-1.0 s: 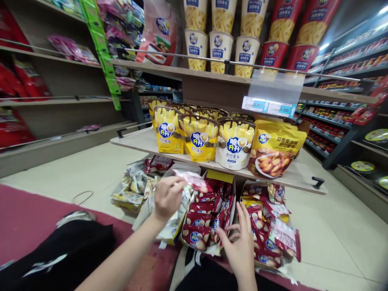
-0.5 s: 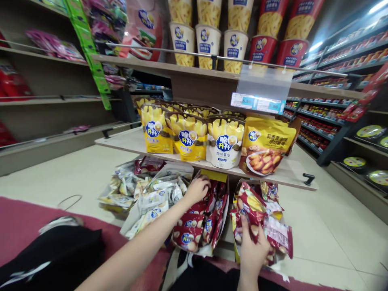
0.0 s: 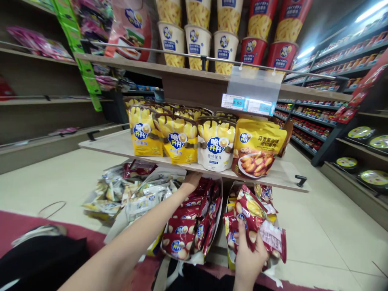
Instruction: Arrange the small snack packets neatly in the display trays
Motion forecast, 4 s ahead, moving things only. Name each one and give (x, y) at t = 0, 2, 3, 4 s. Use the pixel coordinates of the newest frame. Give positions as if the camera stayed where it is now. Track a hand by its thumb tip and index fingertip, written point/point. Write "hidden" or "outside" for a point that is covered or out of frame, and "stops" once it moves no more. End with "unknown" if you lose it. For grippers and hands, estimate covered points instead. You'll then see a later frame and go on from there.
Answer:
dark red snack packet: (250, 209) (236, 210) (193, 182) (215, 208)
left hand: (198, 178)/(204, 174) (205, 189)/(213, 185) (187, 182)/(188, 179) (197, 221)/(190, 205)
right hand: (240, 224)/(241, 226) (227, 222)/(232, 219) (223, 224)/(230, 211) (216, 222)/(212, 224)

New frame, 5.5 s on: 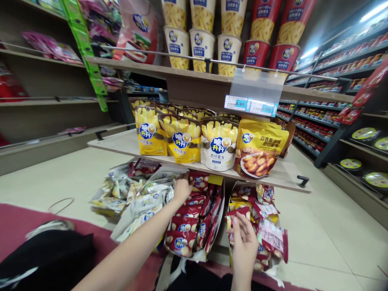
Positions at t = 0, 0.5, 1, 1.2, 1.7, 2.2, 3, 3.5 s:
dark red snack packet: (144, 168) (155, 182) (170, 204) (179, 216) (196, 228) (182, 239) (174, 234) (183, 233)
right hand: (235, 220)/(236, 214) (229, 219)/(231, 213) (217, 224)/(218, 215) (199, 242)/(203, 213) (197, 238)/(202, 217) (204, 233)/(207, 225) (210, 227)/(211, 215) (220, 225)/(220, 224)

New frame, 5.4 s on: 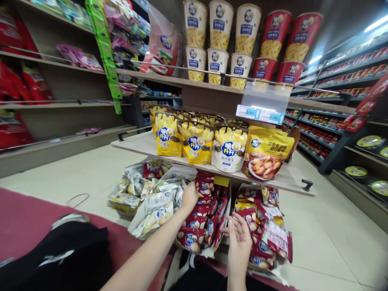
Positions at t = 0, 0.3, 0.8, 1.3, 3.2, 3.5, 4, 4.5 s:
dark red snack packet: (153, 171) (153, 171) (153, 171) hidden (181, 262) (182, 245) (190, 238) (196, 190)
left hand: (197, 188)/(198, 187) (199, 189)/(203, 185) (167, 177)/(169, 173) unknown
right hand: (232, 221)/(233, 215) (228, 222)/(230, 215) (222, 223)/(224, 216) (216, 222)/(219, 216) (214, 235)/(211, 231) (206, 241)/(209, 227) (204, 237)/(198, 240) (228, 227)/(228, 220)

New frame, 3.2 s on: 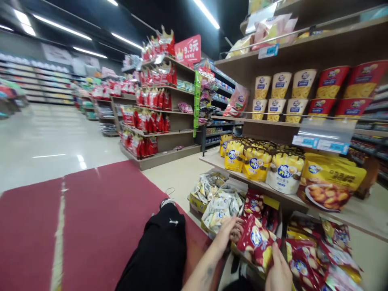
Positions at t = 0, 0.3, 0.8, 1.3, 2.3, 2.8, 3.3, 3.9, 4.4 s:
dark red snack packet: (257, 242) (256, 231) (256, 232) (254, 201) (260, 209) stops
left hand: (240, 220)/(245, 228) (248, 230)/(247, 223) (250, 233)/(248, 230) (246, 207)/(243, 204) (247, 213)/(244, 211) (248, 195)/(249, 193) (251, 193)/(251, 192) (255, 188)/(252, 187) (249, 194)/(248, 193)
right hand: (271, 243)/(266, 242) (267, 243)/(266, 236) (262, 242)/(255, 245) (284, 243)/(281, 240) (291, 245)/(285, 241) (295, 245)/(289, 240) (295, 245)/(289, 241) (292, 244)/(286, 240) (292, 244)/(286, 240)

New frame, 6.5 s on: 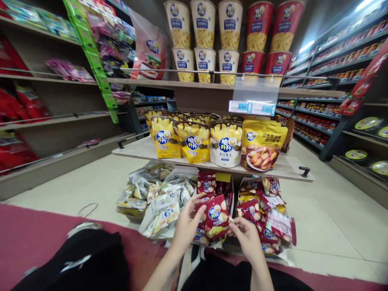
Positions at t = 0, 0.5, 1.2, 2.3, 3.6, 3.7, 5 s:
dark red snack packet: (215, 216) (203, 187) stops
dark red snack packet with pink back label: (281, 226) (281, 226) (281, 226) (279, 223) (221, 218) (217, 216) (234, 232)
left hand: (204, 207)/(202, 199) (198, 198)/(197, 194) (198, 196)/(196, 196) (219, 215)/(220, 210) (203, 209)/(206, 212) (198, 209)/(202, 211) (222, 218)/(224, 218)
right hand: (231, 223)/(230, 227) (231, 216)/(231, 210) (236, 214)/(236, 209) (277, 222)/(289, 226) (238, 218)/(235, 217) (237, 217)/(236, 213) (243, 220)/(238, 223)

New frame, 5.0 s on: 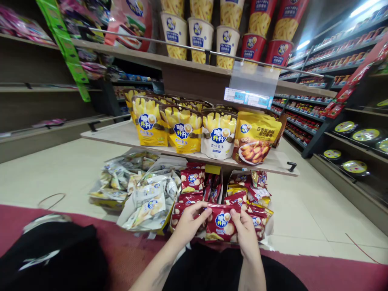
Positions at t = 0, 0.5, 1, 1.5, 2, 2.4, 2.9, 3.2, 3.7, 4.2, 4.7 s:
dark red snack packet with pink back label: (222, 223) (222, 215) (192, 183) (191, 182) (189, 178) (189, 187) (191, 183) stops
left hand: (211, 209)/(212, 209) (217, 221)/(218, 211) (184, 186)/(184, 182) (181, 188)/(182, 188) (177, 184)/(178, 184) (178, 194)/(180, 196) (180, 188)/(182, 190) (181, 189)/(180, 186) (191, 181)/(184, 175) (188, 182)/(179, 175) (226, 241)/(227, 225)
right hand: (232, 211)/(226, 214) (232, 207)/(228, 205) (240, 205)/(243, 197) (240, 205)/(242, 198) (240, 206)/(242, 199) (237, 206)/(240, 198) (236, 206)/(238, 199) (235, 206)/(238, 199) (235, 205)/(238, 198) (261, 206)/(263, 201) (239, 214)/(242, 214)

